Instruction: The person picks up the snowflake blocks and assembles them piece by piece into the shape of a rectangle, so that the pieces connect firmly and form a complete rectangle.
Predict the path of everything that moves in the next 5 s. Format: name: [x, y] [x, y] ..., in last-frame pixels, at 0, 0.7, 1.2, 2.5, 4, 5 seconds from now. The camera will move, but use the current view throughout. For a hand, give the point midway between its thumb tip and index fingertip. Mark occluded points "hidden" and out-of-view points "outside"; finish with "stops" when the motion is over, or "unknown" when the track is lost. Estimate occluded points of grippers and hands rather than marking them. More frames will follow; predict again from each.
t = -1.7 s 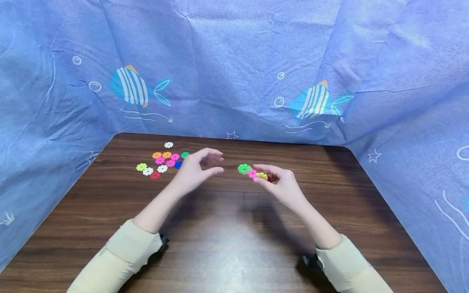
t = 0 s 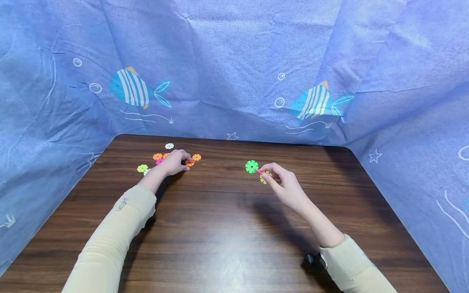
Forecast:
multicolored snowflake block chain: [261, 173] [261, 175] [262, 174] [257, 174] [263, 186] [273, 185]
orange snowflake block: [190, 163] [192, 165] [193, 164] [234, 165] [242, 172] [267, 158]
left hand: [190, 166] [191, 165] [195, 164] [234, 162] [244, 168] [188, 147]
right hand: [261, 175] [259, 179] [259, 177] [252, 176] [255, 179] [271, 168]

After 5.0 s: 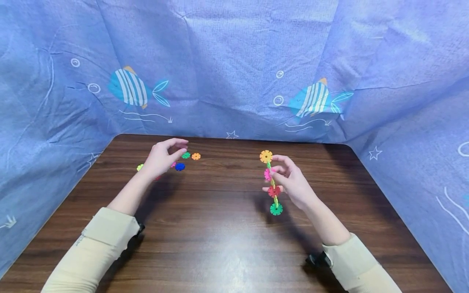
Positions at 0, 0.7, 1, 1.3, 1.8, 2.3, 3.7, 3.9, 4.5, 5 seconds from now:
multicolored snowflake block chain: [272, 184] [268, 185] [265, 186] [264, 187] [266, 186] [266, 185] [256, 183] [253, 182] [245, 181] [246, 179]
orange snowflake block: [266, 156] [271, 160] [271, 162] [269, 164] [269, 163] [269, 163] [258, 159] [255, 159] [252, 167] [252, 166]
red snowflake block: [155, 176] [155, 176] [157, 176] [157, 176] [157, 173] [171, 163] [231, 158] [236, 159] [241, 164] [241, 164]
left hand: [186, 146] [163, 165] [156, 172] [155, 175] [157, 175] [169, 163] [231, 154] [237, 154] [242, 158] [242, 158]
right hand: [270, 167] [272, 168] [271, 170] [269, 171] [270, 172] [271, 172] [258, 168] stops

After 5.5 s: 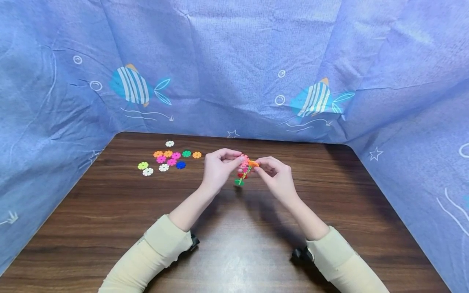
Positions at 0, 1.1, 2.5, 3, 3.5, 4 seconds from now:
multicolored snowflake block chain: [244, 175] [251, 176] [256, 181] stops
orange snowflake block: [254, 164] [257, 163] [264, 159] stops
red snowflake block: [244, 162] [248, 163] [254, 161] stops
blue snowflake block: [181, 164] [181, 164] [181, 165] [180, 165] [181, 163] [190, 158]
left hand: [243, 157] [243, 159] [180, 164] [180, 165] [181, 164] [190, 157]
right hand: [255, 166] [259, 166] [264, 163] [264, 163] [264, 163] [260, 162]

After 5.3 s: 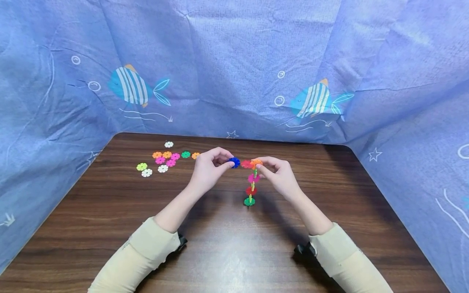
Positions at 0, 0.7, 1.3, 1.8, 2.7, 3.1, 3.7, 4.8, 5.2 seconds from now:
multicolored snowflake block chain: [253, 185] [253, 186] [256, 192] stops
orange snowflake block: [256, 162] [257, 164] [260, 167] [262, 168] [268, 167] [268, 167] [267, 167] stops
red snowflake block: [246, 164] [249, 166] [250, 169] [253, 169] [258, 168] [258, 167] [257, 167] stops
blue snowflake block: [234, 163] [239, 165] [242, 168] [243, 168] [250, 166] [251, 165] [250, 166] stops
white snowflake block: [147, 173] [147, 173] [147, 173] [147, 173] [147, 173] [147, 173] [147, 173] [152, 168] [161, 161]
left hand: [233, 161] [239, 163] [243, 166] [237, 165] [176, 166] [151, 167] [147, 173] [154, 167] [163, 159]

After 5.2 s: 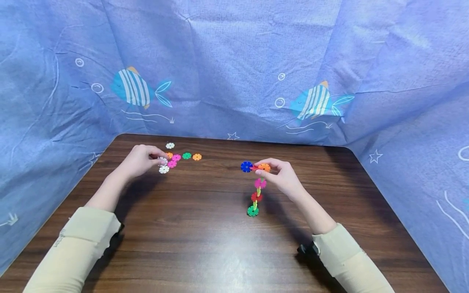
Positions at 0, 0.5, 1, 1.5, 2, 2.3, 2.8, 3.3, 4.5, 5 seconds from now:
multicolored snowflake block chain: [259, 191] [257, 190] [255, 187] [255, 186] [253, 184] [252, 183] [255, 184] [256, 182] [261, 192] [259, 191]
white snowflake block: [163, 161] [176, 155] [196, 155] [221, 158] [230, 161] [231, 163] [235, 166] [236, 166] [243, 168] [244, 163]
left hand: [164, 160] [180, 155] [199, 151] [223, 154] [232, 157] [234, 160] [236, 162] [238, 162] [209, 150] [202, 152]

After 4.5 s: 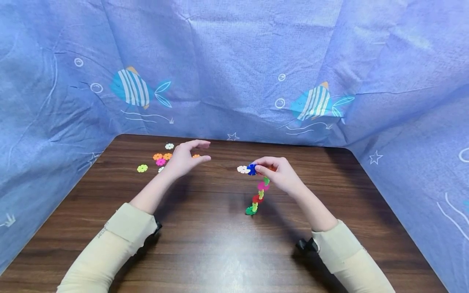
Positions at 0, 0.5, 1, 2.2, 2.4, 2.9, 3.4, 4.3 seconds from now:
orange snowflake block: [196, 156] [196, 156] [196, 156] [197, 161] [199, 158] [212, 157] [224, 163] [234, 167]
left hand: [209, 151] [202, 152] [197, 158] [198, 161] [201, 159] [214, 157] [226, 162] [238, 167]

